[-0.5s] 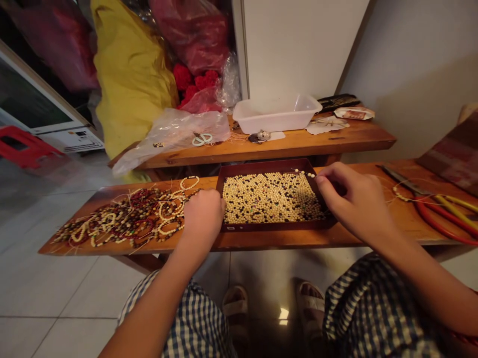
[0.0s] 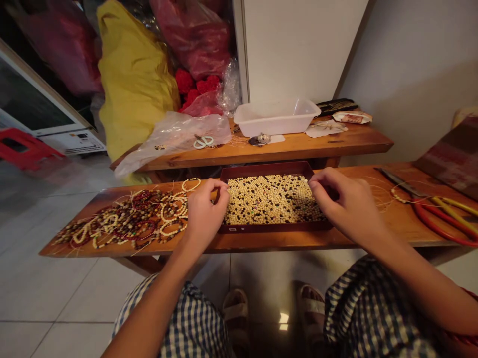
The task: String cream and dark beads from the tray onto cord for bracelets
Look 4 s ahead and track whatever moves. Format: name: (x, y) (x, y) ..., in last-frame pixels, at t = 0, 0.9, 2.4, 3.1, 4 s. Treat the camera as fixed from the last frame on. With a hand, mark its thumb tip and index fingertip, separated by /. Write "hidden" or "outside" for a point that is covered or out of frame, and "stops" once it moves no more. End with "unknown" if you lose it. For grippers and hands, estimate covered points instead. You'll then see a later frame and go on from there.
thin cord with beads: (307, 182) hidden (268, 189) (273, 185) (276, 182)
left hand: (226, 188)/(230, 190) (262, 179)/(262, 181) (273, 183)/(275, 185) (274, 184)/(277, 186) (276, 186)/(273, 194)
right hand: (314, 187)/(310, 189) (291, 196)/(281, 195) (281, 171)/(288, 179) (279, 171)/(287, 179) (292, 162)/(307, 172)

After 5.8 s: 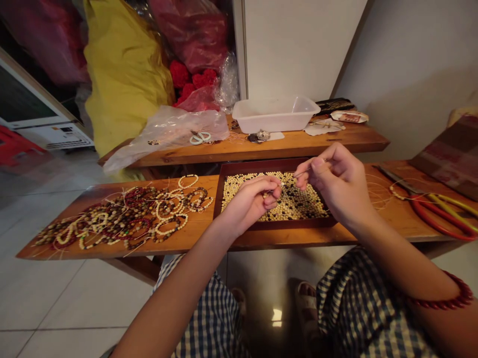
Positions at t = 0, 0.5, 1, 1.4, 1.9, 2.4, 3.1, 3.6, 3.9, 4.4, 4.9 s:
thin cord with beads: (288, 179) (287, 180) (286, 178) (288, 179) (282, 182) (282, 180) (284, 177) (274, 177) (268, 177) (267, 178) (273, 177)
left hand: (279, 186)/(280, 185) (279, 185)/(281, 182) (279, 184)/(279, 181) (279, 183)/(282, 182) (278, 187)/(281, 184) (280, 181)/(284, 184) (276, 181)/(270, 171) (271, 178)/(271, 180) (270, 175)/(266, 179) (266, 178)/(262, 183) (274, 179)/(274, 182)
right hand: (312, 158)/(320, 168) (310, 159)/(319, 169) (310, 158)/(319, 168) (313, 156)/(321, 166) (312, 153)/(315, 165) (309, 154)/(315, 165) (315, 153)/(323, 163) (302, 161)/(307, 170) (286, 171)/(289, 179) (291, 165)/(293, 174) (295, 158)/(302, 169)

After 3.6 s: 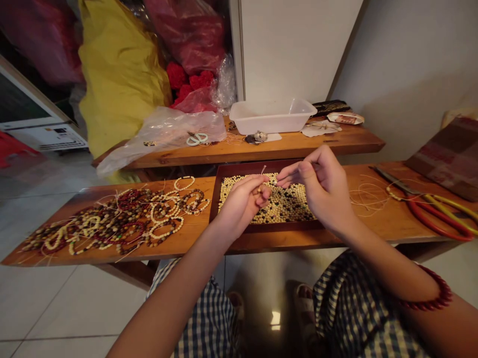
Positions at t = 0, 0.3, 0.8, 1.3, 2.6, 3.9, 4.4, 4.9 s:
thin cord with beads: (271, 178) (265, 179) (264, 179) (270, 178) (274, 179) (280, 178) (280, 179) (284, 176)
left hand: (268, 179)/(268, 181) (267, 177)/(263, 180) (263, 179)/(259, 184) (271, 180)/(271, 184) (270, 180)/(267, 186) (273, 178)/(274, 181) (274, 179)/(276, 175) (274, 180)/(278, 176)
right hand: (299, 162)/(305, 171) (283, 172)/(286, 180) (289, 167)/(290, 175) (292, 159)/(299, 170) (294, 164)/(302, 175) (304, 155)/(313, 166) (309, 163)/(311, 173) (324, 167)/(331, 175)

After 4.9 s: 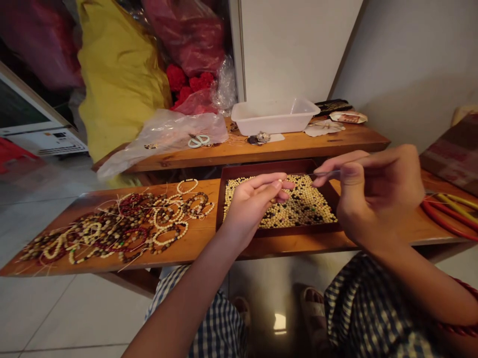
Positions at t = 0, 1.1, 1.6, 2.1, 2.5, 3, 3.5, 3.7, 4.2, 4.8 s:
thin cord with beads: (297, 178) (293, 182) (297, 180) (293, 195) (327, 233) (339, 250) (338, 251) (336, 253) (335, 259) (336, 242)
left hand: (285, 183)/(289, 178) (289, 189)/(289, 179) (284, 187)/(288, 185) (292, 197)/(296, 193) (323, 233)/(351, 230) (346, 253)/(356, 243) (348, 256)/(342, 255) (347, 258)/(335, 255) (343, 265)/(335, 263) (326, 250)/(334, 253)
right hand: (343, 168)/(353, 177) (298, 185)/(297, 189) (308, 179)/(309, 182) (294, 193)/(291, 197) (326, 233)/(313, 217) (337, 242)/(340, 246) (336, 245)/(337, 254) (334, 247)/(342, 260) (330, 249)/(339, 266) (345, 237)/(319, 234)

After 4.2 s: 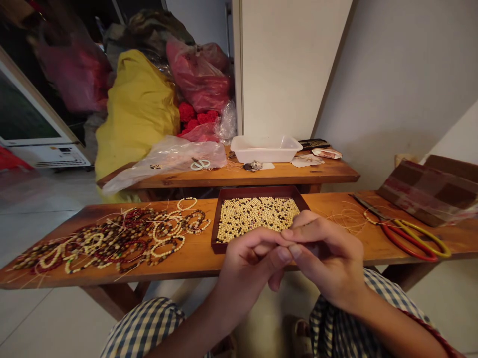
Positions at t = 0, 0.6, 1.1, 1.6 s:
thin cord with beads: (289, 248) (290, 237) (285, 221) hidden
left hand: (292, 250)/(292, 253) (284, 242)/(290, 245) (249, 222)/(251, 228) (192, 228)/(193, 224)
right hand: (288, 243)/(287, 248) (295, 234)/(279, 231) (286, 227)/(282, 231) unknown

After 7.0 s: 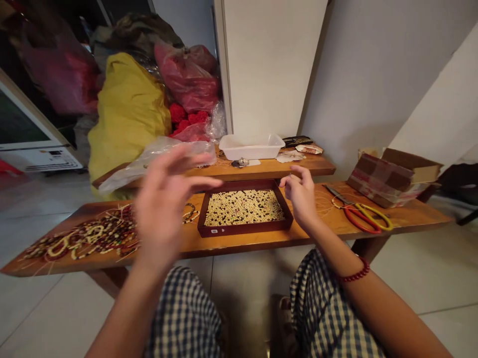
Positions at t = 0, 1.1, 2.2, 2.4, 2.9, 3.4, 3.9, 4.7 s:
right hand: (288, 179)/(290, 167) (265, 181)/(262, 182) (269, 178)/(269, 180) (272, 178)/(272, 180) (271, 179)/(271, 180) (267, 182)/(267, 183) (266, 181)/(269, 186) (269, 184)/(271, 187)

